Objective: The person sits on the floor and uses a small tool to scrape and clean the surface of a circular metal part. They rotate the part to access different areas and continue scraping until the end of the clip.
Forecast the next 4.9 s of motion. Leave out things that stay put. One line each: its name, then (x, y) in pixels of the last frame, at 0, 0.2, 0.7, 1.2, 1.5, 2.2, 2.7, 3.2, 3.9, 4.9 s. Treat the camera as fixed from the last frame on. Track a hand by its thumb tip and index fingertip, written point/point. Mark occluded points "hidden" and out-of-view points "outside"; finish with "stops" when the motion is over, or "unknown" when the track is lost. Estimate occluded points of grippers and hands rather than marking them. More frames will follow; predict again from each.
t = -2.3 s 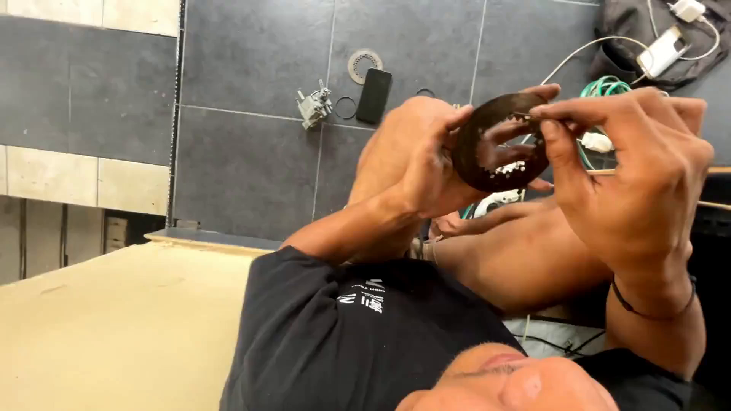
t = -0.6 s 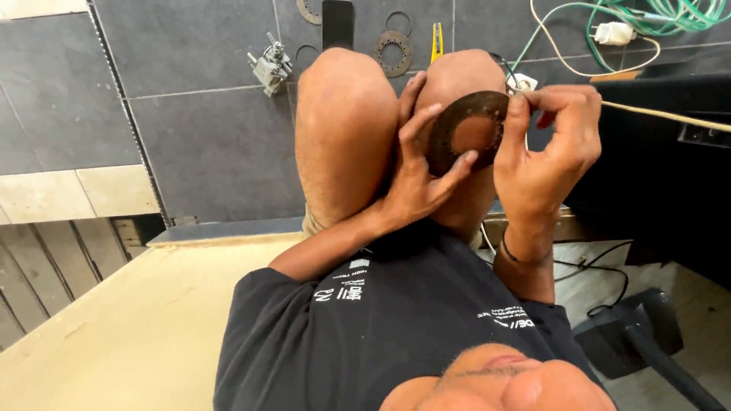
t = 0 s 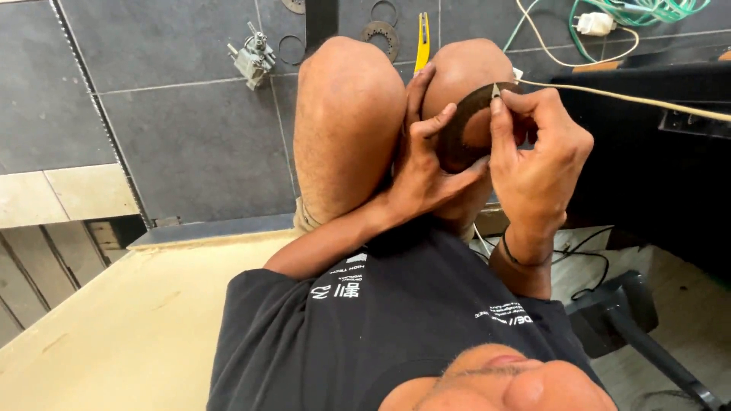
dark toothed metal clutch plate: (480, 129) (483, 129) (492, 132) stops
small pointed metal blade: (496, 92) (495, 96) (500, 100) (513, 94) (509, 99) (534, 95) (513, 95) (508, 95) (501, 100) (519, 107)
left hand: (490, 156)/(451, 114) (496, 158)/(458, 116) (501, 162)/(468, 116) (505, 159)/(474, 106) (504, 160)/(472, 116) (503, 161)/(472, 114) (503, 161)/(471, 115) (503, 159)/(470, 113) (503, 162)/(470, 115) (509, 160)/(471, 101)
right hand: (498, 99)/(503, 106) (499, 102)/(505, 109) (503, 106)/(511, 116) (514, 96)/(522, 101) (510, 109)/(516, 121) (536, 102)/(541, 96) (516, 99)/(522, 109) (508, 102)/(515, 110) (502, 110)/(508, 115) (522, 113)/(526, 109)

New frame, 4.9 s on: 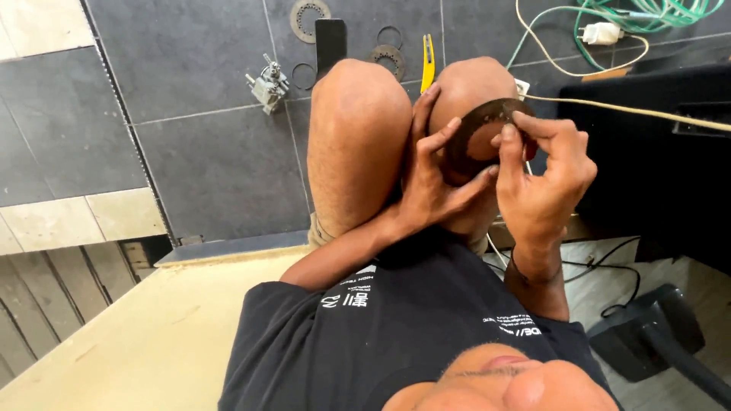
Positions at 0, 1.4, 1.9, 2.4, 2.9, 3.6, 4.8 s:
small pointed metal blade: (507, 118) (493, 114) (473, 126) (478, 118) (483, 110) (470, 122) (574, 153)
left hand: (503, 170)/(459, 115) (498, 171)/(457, 130) (503, 172)/(462, 115) (501, 172)/(453, 110) (497, 169)/(455, 112) (497, 164)/(453, 108) (495, 177)/(451, 118)
right hand: (511, 124)/(514, 120) (494, 123)/(501, 144) (475, 136)/(477, 153) (484, 128)/(484, 145) (486, 120)/(484, 141) (477, 131)/(478, 146) (573, 154)/(588, 169)

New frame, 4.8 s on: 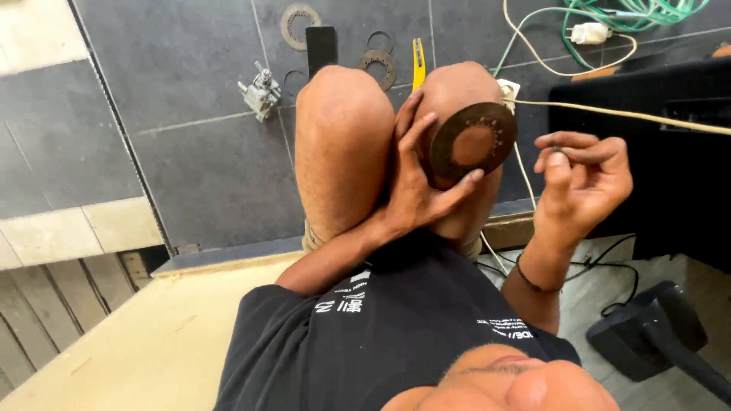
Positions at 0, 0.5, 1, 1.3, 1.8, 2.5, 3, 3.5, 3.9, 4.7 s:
dark toothed metal clutch plate: (473, 143) (487, 173) (510, 136) (529, 81) (570, 25) outside outside outside (445, 2) (434, 2)
small pointed metal blade: (556, 150) (511, 174) (533, 153) (625, 98) outside outside outside outside outside outside
left hand: (480, 175)/(432, 118) (473, 179)/(473, 159) (442, 100)/(547, 41) (468, 14)/outside outside outside outside/(361, 6) outside outside outside/(403, 13)
right hand: (555, 151)/(571, 164) (516, 179)/(525, 176) (538, 161)/(553, 156) (635, 100)/(656, 107) outside outside outside outside outside outside

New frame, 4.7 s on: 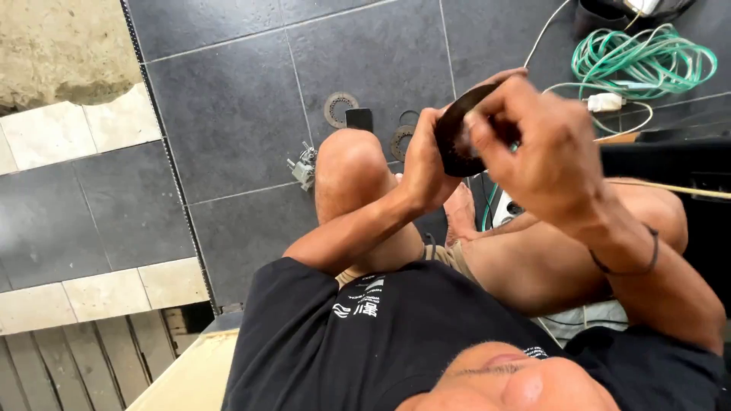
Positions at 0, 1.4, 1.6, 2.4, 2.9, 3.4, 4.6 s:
small pointed metal blade: (469, 113) (476, 95) (480, 92) (478, 94) (481, 92) (478, 89) (460, 106)
left hand: (452, 115)/(452, 137) (450, 121)/(458, 149) (454, 118)/(502, 104) (452, 114)/(513, 79) (452, 116)/(454, 153) (448, 114)/(449, 148) (452, 126)/(444, 132)
right hand: (472, 115)/(486, 120) (480, 106)/(494, 115) (486, 101)/(498, 107) (473, 113)/(485, 121) (485, 102)/(499, 97) (487, 99)/(492, 98) (475, 120)/(478, 114)

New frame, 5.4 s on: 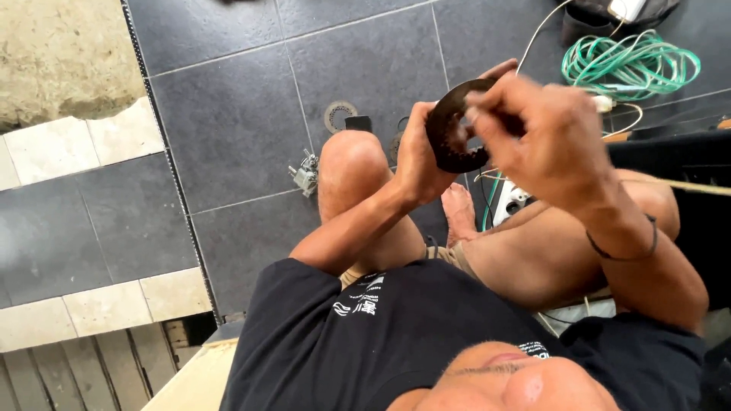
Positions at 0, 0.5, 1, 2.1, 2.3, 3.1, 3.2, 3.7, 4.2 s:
small pointed metal blade: (468, 103) (472, 98) (471, 101) (446, 128) (453, 117) (463, 109) (460, 105) (457, 113) (443, 124)
left hand: (453, 106)/(509, 65) (443, 107)/(449, 133) (447, 106)/(448, 128) (449, 101)/(510, 74) (447, 98)/(511, 75) (450, 104)/(460, 129) (452, 104)/(468, 131) (448, 110)/(436, 133) (449, 95)/(510, 78)
right hand: (475, 112)/(477, 103) (477, 105)/(481, 100) (475, 106)/(480, 104) (458, 133)/(458, 129) (459, 123)/(465, 121) (473, 116)/(475, 108) (472, 116)/(475, 108) (461, 120)/(467, 112) (451, 132)/(455, 126)

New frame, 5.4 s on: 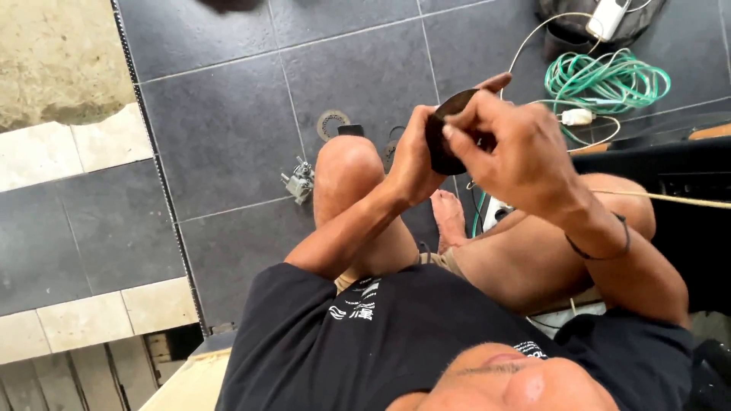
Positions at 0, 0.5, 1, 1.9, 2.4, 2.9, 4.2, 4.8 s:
dark toothed metal clutch plate: (463, 131) (459, 132) (454, 127) (484, 144) (495, 124) (439, 130) (374, 128) (414, 104)
small pointed metal blade: (441, 121) (458, 111) (442, 116) (663, 57) (649, 103) (590, 147) (437, 193) (485, 54)
left hand: (442, 111)/(463, 130) (437, 115)/(425, 138) (437, 108)/(436, 132) (458, 110)/(513, 95) (474, 73)/(543, 59) (378, 92)/(477, 46) (286, 90)/(396, 21) (360, 78)/(447, 37)
right hand: (452, 133)/(459, 130) (458, 115)/(471, 117) (444, 123)/(457, 123) (682, 59)/(667, 63) (648, 107)/(657, 94) (602, 155)/(605, 148) (445, 192)/(449, 192) (489, 57)/(503, 59)

